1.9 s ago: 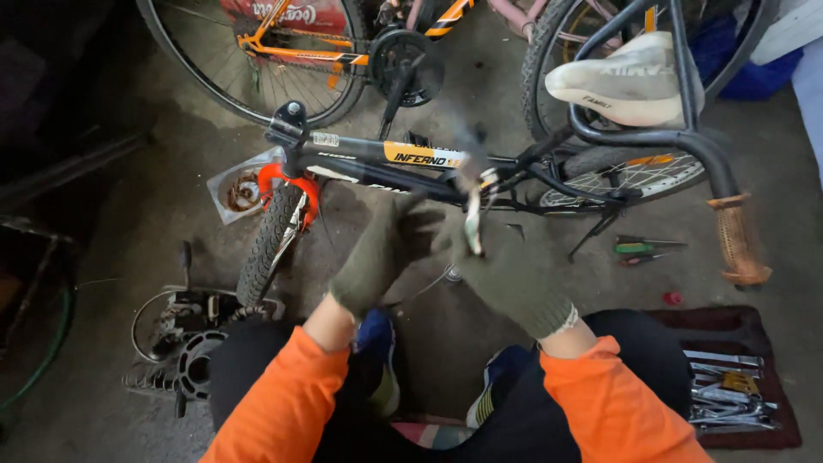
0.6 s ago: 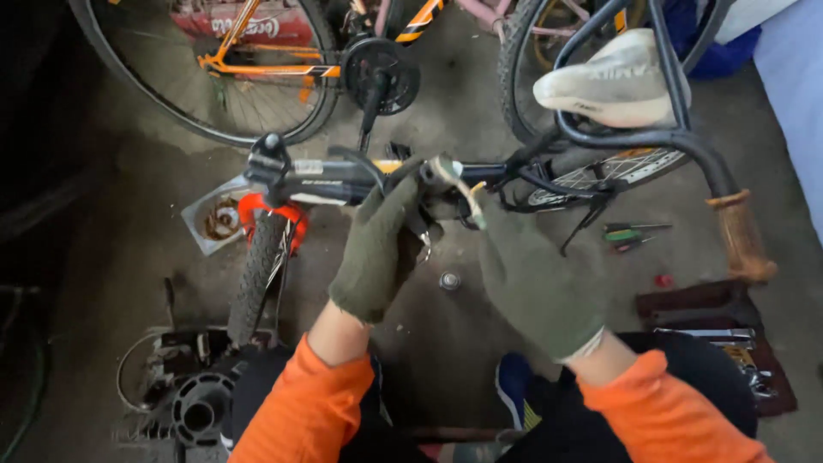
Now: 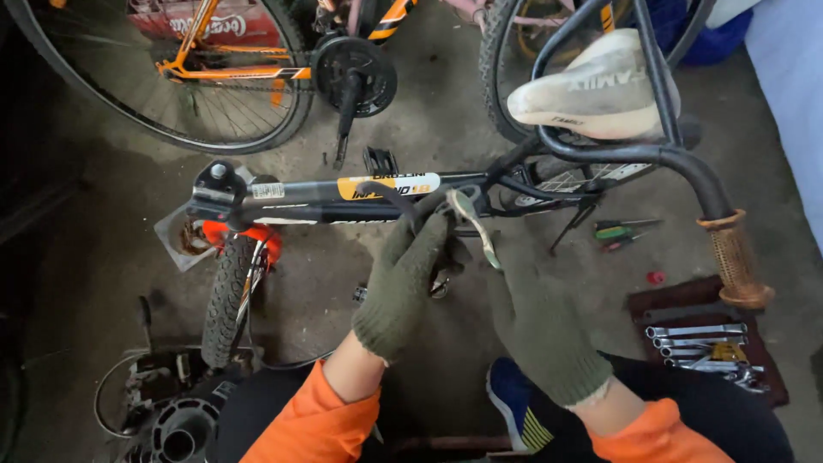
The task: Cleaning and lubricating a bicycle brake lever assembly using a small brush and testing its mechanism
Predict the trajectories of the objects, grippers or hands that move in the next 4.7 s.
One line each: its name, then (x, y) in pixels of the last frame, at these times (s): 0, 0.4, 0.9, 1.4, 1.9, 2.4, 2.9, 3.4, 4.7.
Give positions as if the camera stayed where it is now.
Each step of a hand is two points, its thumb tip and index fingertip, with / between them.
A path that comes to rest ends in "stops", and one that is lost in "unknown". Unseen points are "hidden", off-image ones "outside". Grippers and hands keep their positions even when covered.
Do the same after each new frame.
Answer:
worn white and green toothbrush: (492, 256) (485, 264) (475, 241) (458, 266) (442, 285) (442, 281) (431, 289) (430, 288) (453, 280)
dark gray brake lever with cable: (435, 213) (425, 214) (416, 225) (404, 220) (385, 227) (390, 227) (389, 224) (379, 219) (398, 234)
left hand: (441, 222)/(450, 199) (422, 225)/(427, 187) (417, 232)/(433, 197) (394, 217)/(413, 214) (361, 214)/(402, 199) (371, 217)/(418, 196) (377, 221)/(423, 202) (349, 212)/(388, 197) (379, 237)/(403, 221)
right hand: (498, 278)/(499, 232) (494, 280)/(497, 253) (481, 278)/(479, 231) (460, 286)/(462, 269) (452, 300)/(443, 275) (446, 302)/(438, 275) (422, 307)/(437, 289) (435, 301)/(436, 285) (462, 304)/(452, 285)

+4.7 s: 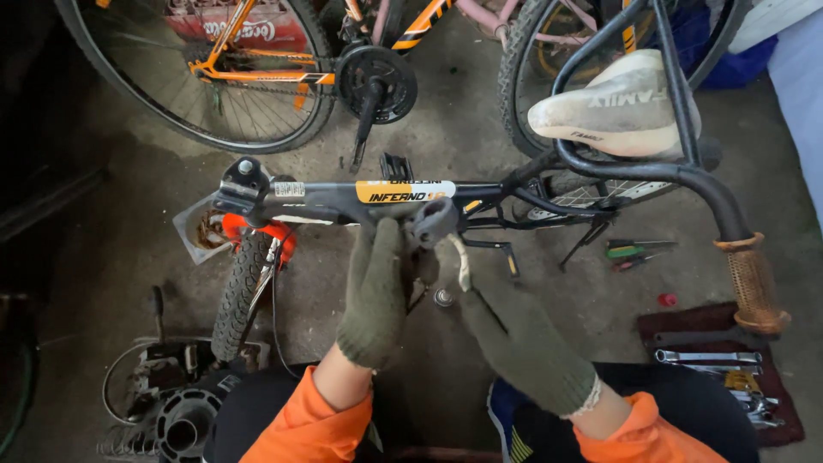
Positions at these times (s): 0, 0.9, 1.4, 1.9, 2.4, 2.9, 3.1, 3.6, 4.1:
worn white and green toothbrush: (464, 279) (470, 270) (461, 287) (464, 278) (507, 252) (527, 229) (515, 257) (519, 238) (520, 244)
dark gray brake lever with cable: (414, 229) (425, 242) (407, 230) (380, 210) (450, 238) (465, 260) (462, 260) (457, 255) (464, 261)
left hand: (396, 230)/(419, 217) (438, 260)/(437, 220) (419, 250)/(417, 210) (381, 211)/(382, 187) (474, 255)/(461, 241) (470, 269)/(465, 254) (466, 262)/(467, 256) (471, 269)/(463, 223) (465, 272)/(467, 229)
right hand: (471, 302)/(463, 284) (473, 301)/(463, 279) (477, 329)/(461, 301) (479, 311)/(467, 282) (516, 265)/(509, 226) (538, 252)/(536, 233) (547, 265)/(537, 234) (534, 260)/(526, 236) (546, 274)/(529, 243)

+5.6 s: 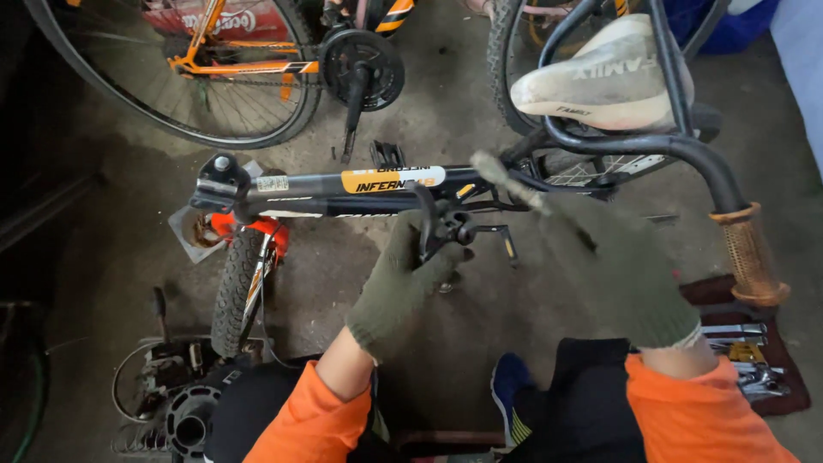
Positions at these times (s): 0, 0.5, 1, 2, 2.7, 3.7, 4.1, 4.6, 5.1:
worn white and green toothbrush: (536, 202) (561, 213) (548, 191) (469, 256) (472, 246) (463, 255) (430, 271) (410, 289) (412, 280)
dark gray brake lever with cable: (436, 231) (473, 249) (446, 239) (410, 232) (393, 224) (396, 230) (376, 219) (349, 203) (354, 212)
left hand: (458, 251)/(447, 230) (477, 277)/(459, 206) (427, 220)/(431, 194) (393, 208)/(388, 180) (373, 199)/(374, 178) (371, 213)/(375, 186) (376, 214)/(345, 174) (309, 194)/(342, 181) (305, 200)/(339, 187)
right hand: (546, 209)/(548, 209) (501, 238)/(510, 246) (536, 224)/(524, 195) (473, 259)/(496, 258) (486, 254)/(490, 231) (477, 265)/(477, 246) (447, 286)/(449, 283) (427, 309)/(414, 276) (424, 303)/(413, 274)

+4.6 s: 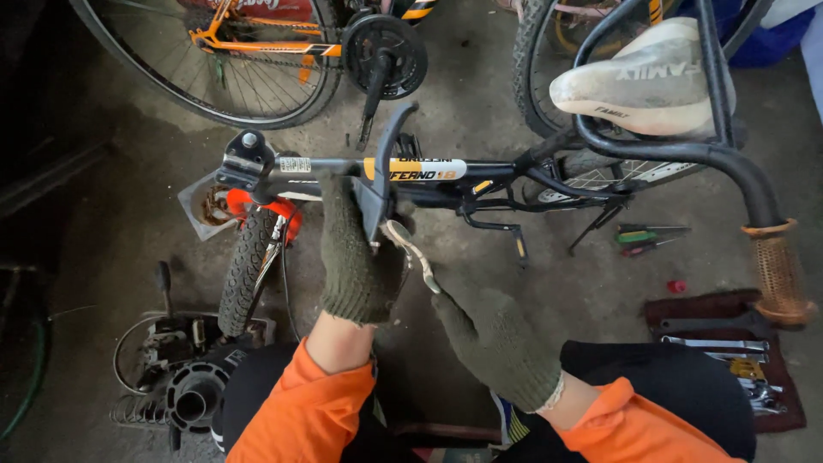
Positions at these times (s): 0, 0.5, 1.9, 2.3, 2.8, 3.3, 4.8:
worn white and green toothbrush: (430, 280) (432, 272) (468, 264) (468, 263) (510, 244) (545, 221) (528, 220)
dark gray brake lever with cable: (374, 190) (380, 199) (431, 208) (438, 209) (462, 203) (467, 184) (471, 183)
left hand: (337, 177)/(369, 168) (333, 182)/(366, 173) (412, 183)/(401, 187) (434, 197)/(398, 188) (461, 276)/(444, 198) (473, 273)/(433, 162) (456, 271)/(443, 170)
right hand: (446, 302)/(434, 268) (443, 296)/(433, 266) (443, 298)/(456, 304) (442, 297)/(460, 284) (477, 285)/(500, 289) (490, 276)/(494, 278) (499, 279)/(509, 261)

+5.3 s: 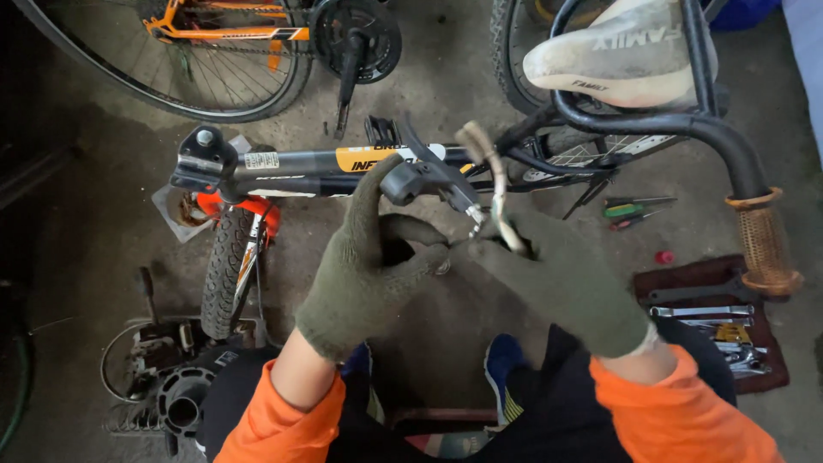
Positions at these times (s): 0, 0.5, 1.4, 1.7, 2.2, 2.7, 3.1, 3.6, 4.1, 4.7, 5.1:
worn white and green toothbrush: (499, 210) (521, 210) (528, 193) (567, 236) (580, 171) (506, 210) (541, 189) (554, 195) (554, 192) (555, 206) (550, 194)
dark gray brake lever with cable: (432, 175) (420, 166) (428, 168) (414, 161) (457, 186) (467, 210) (517, 173) (530, 187) (523, 184) (524, 203) (515, 182)
left hand: (439, 263)/(401, 160) (443, 259)/(377, 163) (450, 269)/(386, 172) (443, 266)/(369, 170) (443, 291)/(403, 164) (437, 310)/(422, 174) (451, 283)/(451, 217) (465, 283)/(472, 244) (449, 276)/(454, 251) (454, 273)/(448, 254) (453, 280)/(463, 243)
right hand: (481, 256)/(492, 250) (486, 244)/(502, 248) (491, 266)/(482, 237) (499, 247)/(501, 236) (514, 240)/(514, 215) (516, 299)/(503, 254) (503, 265)/(494, 224) (493, 241)/(486, 250) (495, 245)/(499, 248) (488, 260)/(490, 251) (500, 251)/(496, 245)

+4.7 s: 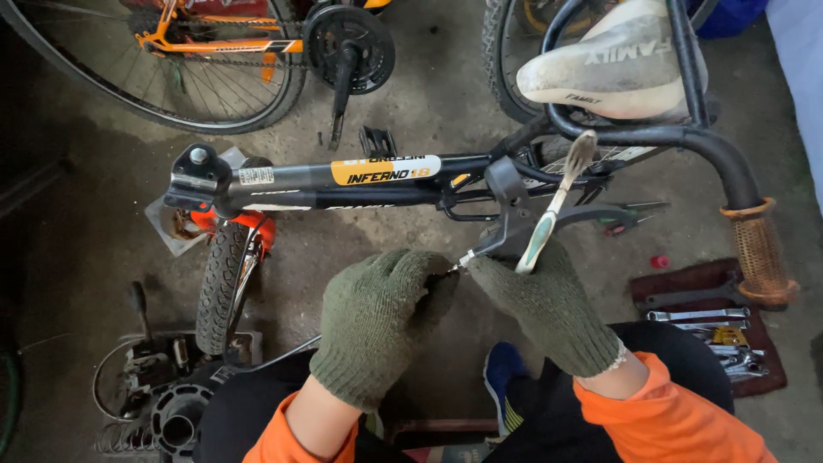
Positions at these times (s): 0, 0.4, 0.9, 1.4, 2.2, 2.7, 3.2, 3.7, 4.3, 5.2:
worn white and green toothbrush: (549, 216) (543, 203) (518, 203) (489, 208) (436, 245) (435, 244) (430, 255) (440, 243) (439, 243) (477, 210)
dark gray brake lever with cable: (517, 213) (508, 193) (486, 201) (463, 202) (424, 157) (422, 155) (399, 143) (387, 142) (410, 154) (423, 160)
left hand: (447, 285)/(441, 267) (446, 293)/(456, 255) (450, 305)/(472, 245) (429, 254)/(444, 216) (369, 207)/(396, 220) (377, 217)/(399, 197) (364, 217)/(389, 181) (360, 222)/(381, 187) (367, 225)/(389, 213) (384, 237)/(416, 186)
right hand: (483, 271)/(484, 261) (494, 262)/(490, 256) (492, 247)/(504, 266) (498, 240)/(475, 226) (445, 271)/(448, 248) (443, 274)/(438, 247) (444, 276)/(437, 249) (448, 267)/(449, 237) (447, 263)/(451, 241) (487, 238)/(481, 206)

